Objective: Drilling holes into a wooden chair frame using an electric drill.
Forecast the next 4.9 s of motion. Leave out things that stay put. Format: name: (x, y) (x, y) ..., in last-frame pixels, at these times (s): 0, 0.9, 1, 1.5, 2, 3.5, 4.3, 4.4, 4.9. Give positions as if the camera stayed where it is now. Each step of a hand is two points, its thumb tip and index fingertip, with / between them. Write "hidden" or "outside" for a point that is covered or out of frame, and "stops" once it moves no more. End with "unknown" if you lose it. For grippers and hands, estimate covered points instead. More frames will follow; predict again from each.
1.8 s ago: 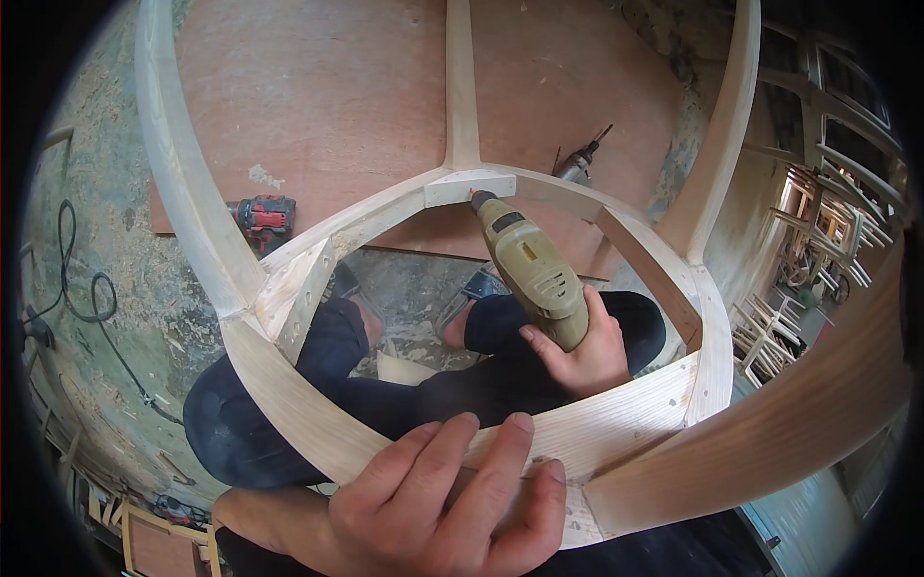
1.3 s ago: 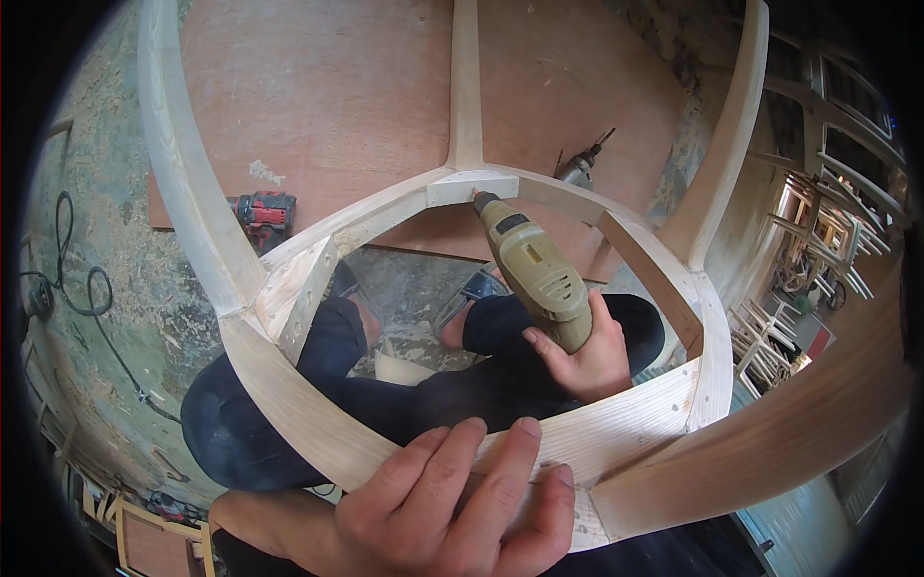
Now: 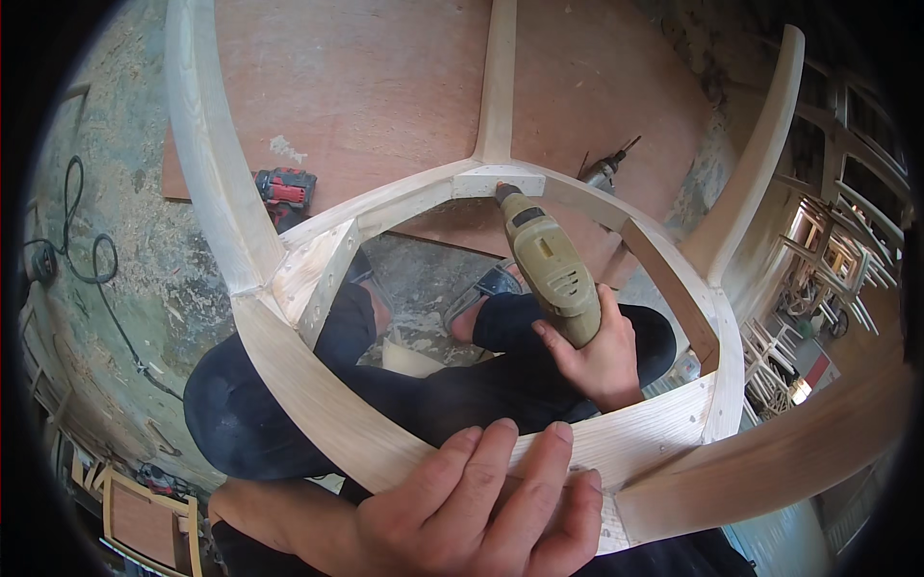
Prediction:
pale wooden chair frame: (491, 170) (498, 173) (497, 178) (489, 205) (518, 211) (544, 184) (531, 179) (526, 177) (524, 176)
olive-green electric drill: (552, 264) (554, 261) (553, 262) (551, 255) (581, 280) (575, 256) (573, 256) stops
left hand: (566, 488)/(585, 474) (562, 483)/(580, 475) (557, 474)/(577, 471) (554, 462)/(571, 459) (556, 462)/(579, 468) (558, 477)/(589, 479) (561, 483)/(584, 483) (559, 474)/(587, 475) (557, 486)/(576, 485)
right hand: (535, 328)/(580, 289) (539, 323)/(582, 287) (538, 319)/(580, 283) (546, 322)/(581, 282) (569, 351)/(604, 311) (581, 324)/(597, 279) (575, 323)/(598, 270) (573, 323)/(596, 272) (565, 325)/(591, 276)

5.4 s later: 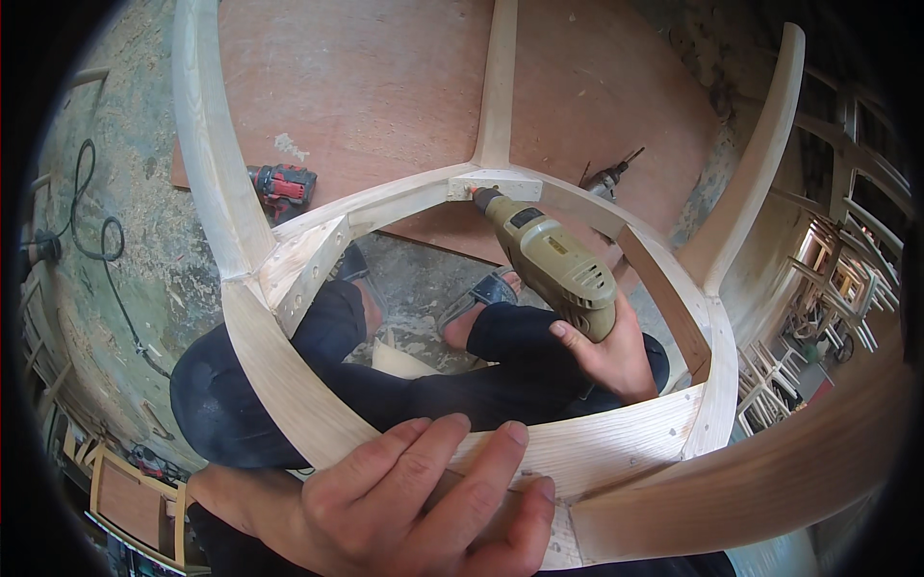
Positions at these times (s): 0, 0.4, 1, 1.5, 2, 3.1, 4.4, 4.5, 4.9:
pale wooden chair frame: (491, 173) (491, 174) (490, 174) (478, 174) stops
left hand: (542, 492)/(556, 496) (506, 485)/(524, 482) (518, 486)/(539, 486) (517, 490)/(534, 488) (515, 484)/(535, 485) stops

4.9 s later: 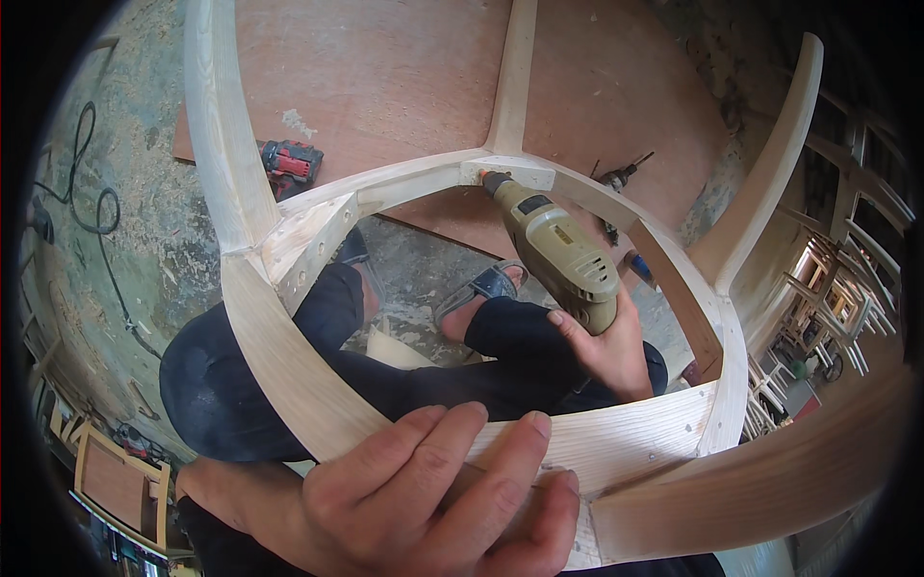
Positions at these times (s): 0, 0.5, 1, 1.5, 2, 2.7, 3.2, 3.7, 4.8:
pale wooden chair frame: (504, 159) (502, 160) (506, 165) (506, 176) (490, 177) (519, 303) (574, 231) (602, 248) (585, 186)
olive-green electric drill: (559, 247) (559, 245) (560, 242) (557, 244) (576, 264) (546, 267) (550, 288) (545, 285) (536, 275)
left hand: (532, 484)/(553, 480) (533, 483)/(559, 477) (532, 472)/(550, 479) (527, 463)/(545, 474) (511, 455)/(533, 467) (443, 479)/(529, 437) (499, 443)/(539, 431) (503, 455)/(586, 430) (571, 494)/(585, 470)
right hand: (550, 315)/(583, 272) (550, 313)/(583, 270) (554, 309)/(585, 265) (553, 311)/(584, 264) (572, 347)/(610, 287) (536, 380)/(550, 345) (534, 355)/(561, 311) (572, 353)/(564, 316) (539, 334)/(548, 306)

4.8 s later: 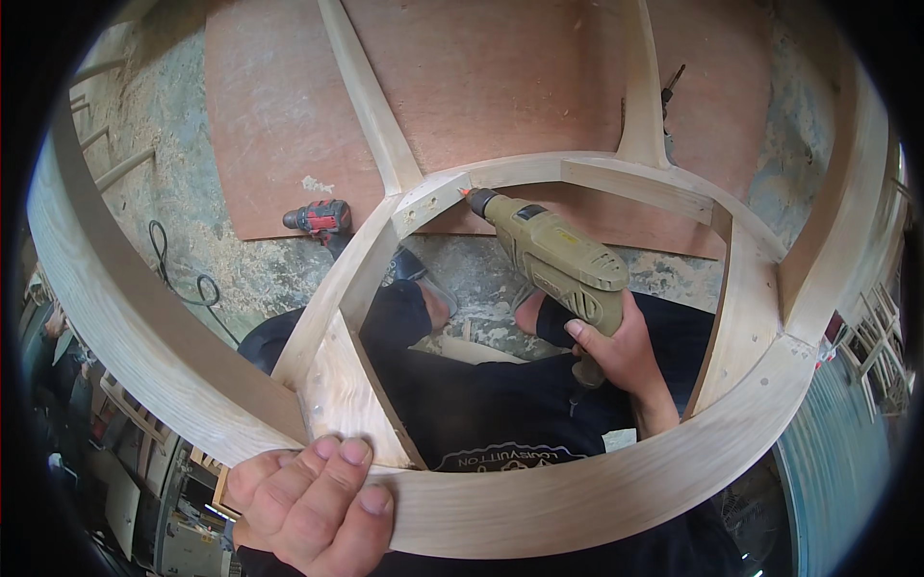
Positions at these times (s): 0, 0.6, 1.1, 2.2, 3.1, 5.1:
pale wooden chair frame: (410, 193) (391, 179) (390, 178) (389, 166) (388, 166) (532, 171)
olive-green electric drill: (559, 257) (574, 221) (571, 231) (553, 238) (549, 240) (591, 243)
left hand: (411, 515)/(357, 491) (345, 463)/(375, 497) (372, 479)/(385, 489) (364, 470)/(395, 498) (368, 473)/(392, 491) (299, 280)/(249, 227)
right hand: (570, 323)/(584, 288) (598, 261)/(603, 254) (595, 274)/(598, 270) (563, 300)/(580, 258) (553, 301)/(574, 249) (577, 302)/(599, 265)

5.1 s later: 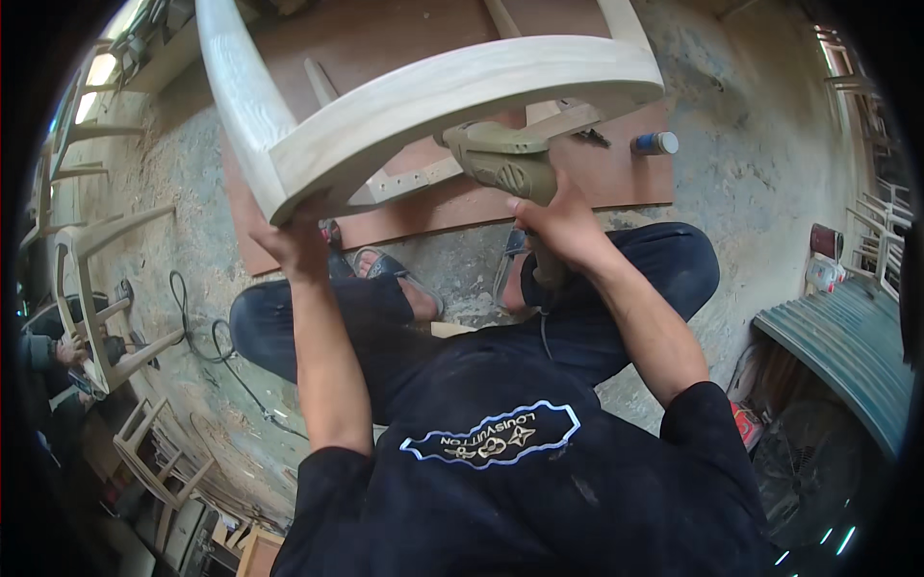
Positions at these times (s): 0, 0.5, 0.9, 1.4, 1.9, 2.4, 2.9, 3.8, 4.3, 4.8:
pale wooden chair frame: (433, 101) (348, 193) (399, 173) (375, 140) (380, 132) (390, 123) stops
olive-green electric drill: (505, 159) (547, 216) (456, 170) (514, 197) (535, 210) (530, 205) (534, 202) (524, 203) (525, 202) (503, 193)
left hand: (299, 180)/(270, 160) (276, 242)/(241, 183) (403, 243)/(361, 184) (434, 279)/(427, 224) (410, 311)/(416, 235) (418, 288)/(418, 227) (417, 281)/(420, 229) stops
right hand: (510, 204)/(524, 182) (523, 229)/(539, 200) (522, 257)/(521, 222) (557, 285)/(577, 239) (538, 271)/(568, 235) (537, 262)/(559, 227) (537, 261)/(560, 229) (531, 260)/(551, 227) (531, 257)/(553, 226) (499, 246)/(531, 212)

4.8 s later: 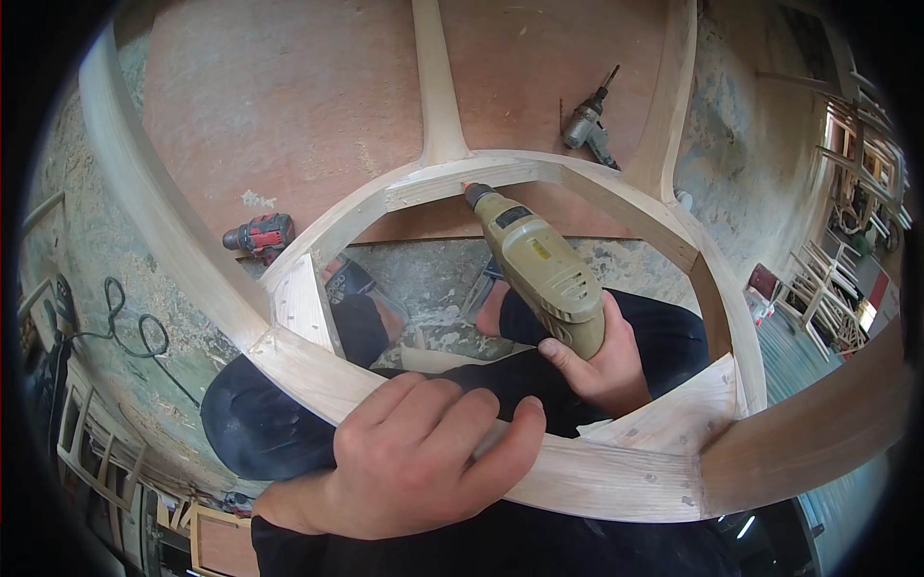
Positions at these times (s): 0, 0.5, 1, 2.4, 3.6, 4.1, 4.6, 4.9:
pale wooden chair frame: (446, 166) (437, 155) (436, 150) stops
olive-green electric drill: (544, 268) (535, 274) (530, 272) (521, 276) (532, 258) (531, 255) stops
left hand: (492, 441)/(521, 408) (497, 435)/(520, 419) (499, 437)/(530, 419) stops
right hand: (539, 345)/(569, 296) (529, 353)/(570, 313) (529, 353)/(572, 320) (515, 355)/(562, 323) (532, 332)/(569, 297) (532, 329)/(567, 291) (537, 324)/(570, 285) (537, 322)/(569, 281)

